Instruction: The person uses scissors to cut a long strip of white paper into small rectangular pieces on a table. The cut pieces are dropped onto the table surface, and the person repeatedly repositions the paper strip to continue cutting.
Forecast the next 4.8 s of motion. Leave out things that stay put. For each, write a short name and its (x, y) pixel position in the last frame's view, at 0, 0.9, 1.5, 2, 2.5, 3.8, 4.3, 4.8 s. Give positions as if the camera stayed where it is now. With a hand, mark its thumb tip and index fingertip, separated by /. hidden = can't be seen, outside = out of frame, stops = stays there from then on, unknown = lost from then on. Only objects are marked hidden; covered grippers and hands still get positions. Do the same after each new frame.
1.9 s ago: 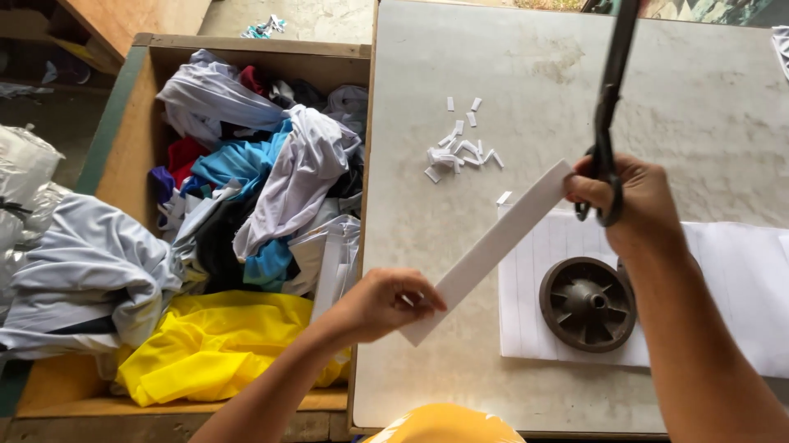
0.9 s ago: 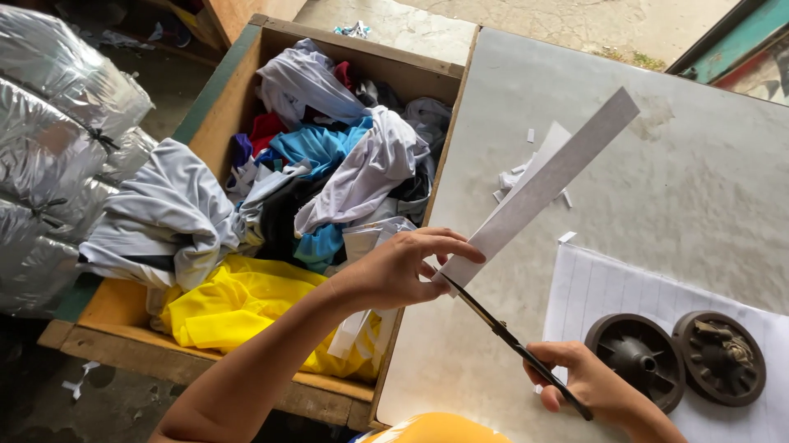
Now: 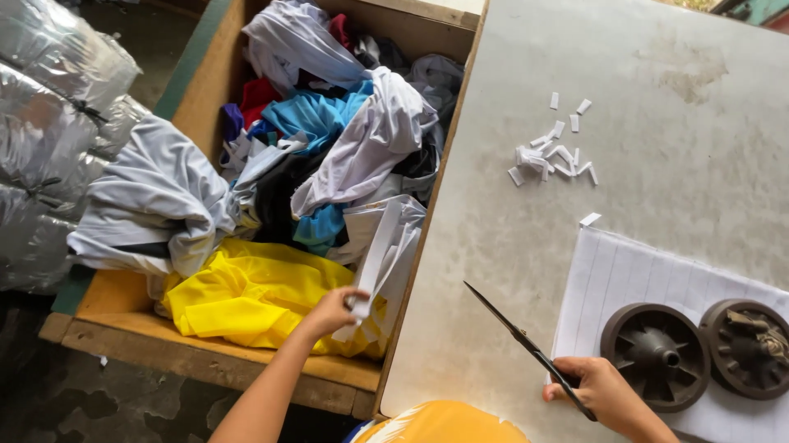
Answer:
large black scissors: (520, 337) outside outside (544, 441) (546, 440) (543, 438) (550, 432) (556, 425)
left hand: (358, 322)/(371, 297) (549, 249)/(560, 237) (559, 383)/(542, 374) (553, 382)/(540, 377) (552, 381)/(545, 378) (555, 384)/(558, 369) (554, 384)/(558, 369) (557, 357)/(564, 345)
right hand: (539, 393)/(561, 398) outside outside outside outside outside outside outside

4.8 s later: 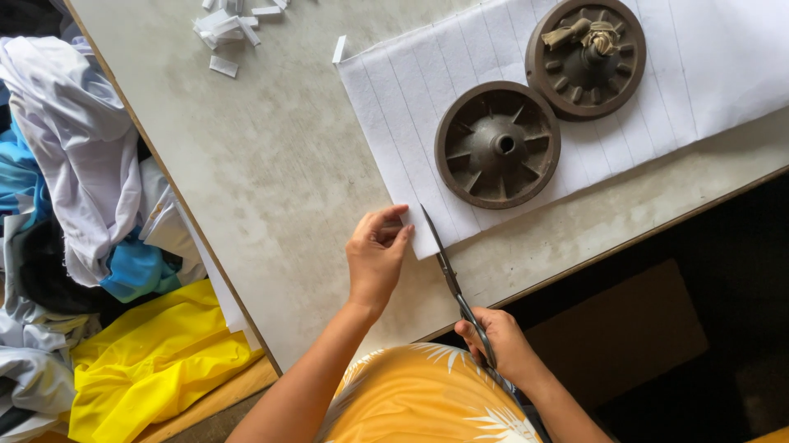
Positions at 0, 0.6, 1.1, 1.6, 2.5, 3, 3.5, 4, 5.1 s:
large black scissors: (452, 282) (447, 267) (444, 259) (442, 252) (433, 224) (428, 212) (428, 208) (425, 204) (416, 180)
left hand: (409, 227)/(407, 210) (409, 227)/(406, 210) (400, 203)/(393, 184) (395, 198)/(391, 176) (381, 160)/(380, 137) (380, 160)/(378, 135) (381, 159)/(379, 134) (381, 160)/(378, 134) (366, 123)/(363, 99)
right hand: (453, 322)/(476, 342) (448, 305)/(470, 328) (443, 294)/(467, 317) (437, 283)/(463, 307) (426, 259)/(453, 286) (420, 247)/(448, 276) (426, 242)/(448, 276) (419, 244)/(448, 271) (409, 215)/(441, 243)

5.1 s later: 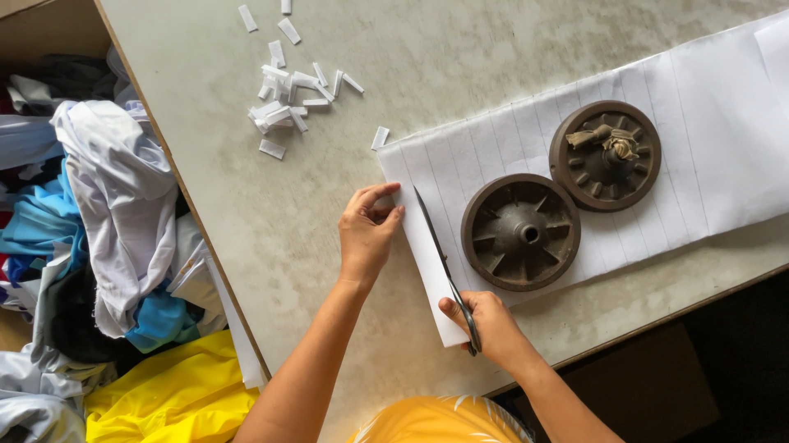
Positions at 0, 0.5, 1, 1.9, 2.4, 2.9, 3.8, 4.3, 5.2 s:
large black scissors: (445, 262) (440, 249) (438, 238) (428, 213) (441, 311) (390, 315) (393, 193) (315, 132) (455, 276)
white paper strip: (424, 250) (422, 250) (422, 248) (419, 251) outside outside (200, 248) (215, 343) outside
left hand: (401, 208)/(400, 187) (402, 210)/(396, 180) (393, 184)/(391, 158) (395, 182)/(390, 155) (283, 316)/(312, 292) (227, 345)/(258, 323) (266, 174)/(296, 159) (283, 243)/(277, 219) outside
right hand: (438, 298)/(467, 324) (434, 282)/(454, 312) (434, 273)/(454, 303) (423, 245)/(447, 273) (494, 397)/(501, 365) (438, 396)/(465, 354) (412, 230)/(436, 239) (315, 218)/(328, 204) (476, 282)/(479, 321)

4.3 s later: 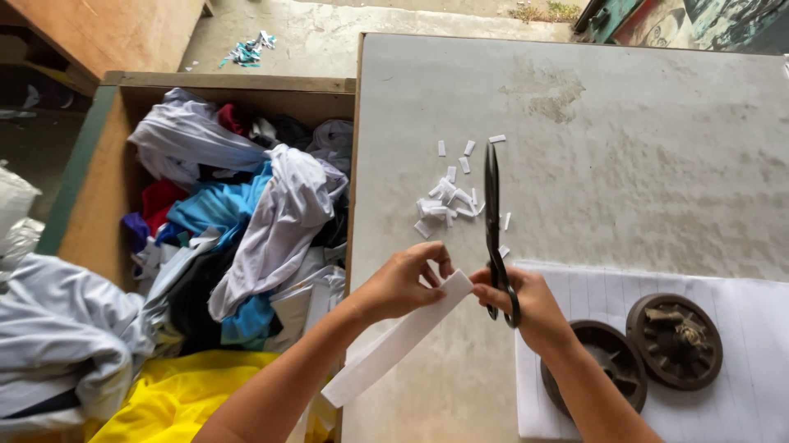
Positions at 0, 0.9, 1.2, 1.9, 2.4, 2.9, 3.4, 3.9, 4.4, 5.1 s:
large black scissors: (493, 234) (550, 378) (497, 441) (449, 412) (478, 414) outside outside (666, 325) (677, 292) (573, 350)
white paper strip: (398, 341) (408, 374) (471, 375) (434, 356) (282, 331) (305, 371) (322, 375) stops
round metal weight with knotted cord: (674, 341) (674, 341) (674, 341) (674, 341) (674, 341) (674, 341) (674, 341) (674, 337) (678, 322) (708, 323)
left hand: (441, 295)/(445, 277) (352, 416)/(379, 402) (377, 416)/(419, 401) (366, 421)/(397, 401) (302, 401)/(305, 364) (303, 337)/(317, 335) (467, 241)/(483, 227) (517, 410)/(522, 341) (510, 420)/(531, 351) (520, 422)/(523, 347)
right hand: (469, 288)/(475, 282) (569, 389)/(557, 429) outside outside outside unknown

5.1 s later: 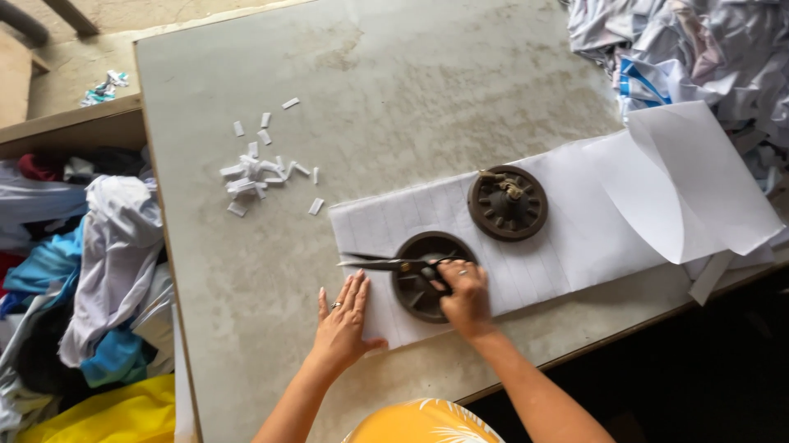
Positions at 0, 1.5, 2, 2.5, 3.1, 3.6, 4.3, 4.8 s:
large black scissors: (406, 266) (397, 396) (397, 395) (398, 392) (400, 393) (399, 388) (391, 369) (389, 363)
ribbed round metal weight: (434, 277) (462, 265) stops
left hand: (385, 344)/(366, 280) (365, 346)/(358, 304) (367, 345)/(359, 305) (368, 345)/(360, 304) (362, 324)/(361, 306) (363, 324)/(362, 306) (362, 325)/(362, 306) (357, 304)/(357, 288)
right hand: (440, 280)/(436, 263) (401, 426)/outside (397, 428)/outside (396, 428)/outside (396, 431)/outside (394, 424)/outside (384, 400)/(403, 428) (383, 396)/(402, 422)

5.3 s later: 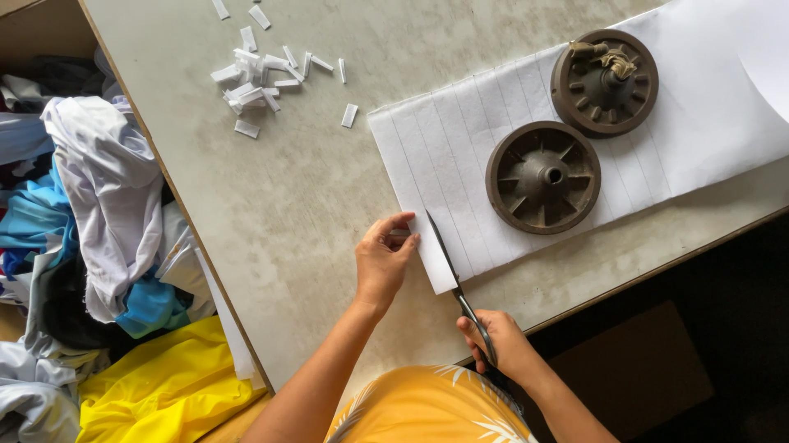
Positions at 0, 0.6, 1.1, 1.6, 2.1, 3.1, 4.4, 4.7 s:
large black scissors: (457, 289) (454, 277) (448, 254) (441, 242) (440, 240) (432, 215) (417, 179) (407, 227)
white paper strip: (411, 206) (413, 206) (413, 207) (412, 208) (412, 205) (414, 207) (411, 216) (285, 282)
left hand: (416, 236)/(415, 217) (405, 206)/(400, 186) (402, 203)/(400, 183) (402, 202)/(400, 182) (394, 176)/(393, 155) (386, 154)/(380, 127) (380, 159)/(375, 131) (285, 218)/(306, 188)
right hand: (453, 316)/(473, 341) (449, 304)/(469, 330) (441, 287)/(459, 314) (434, 271)/(457, 302) (433, 271)/(459, 300) (423, 246)/(439, 279) (413, 214)/(434, 241) (435, 273)/(454, 277)

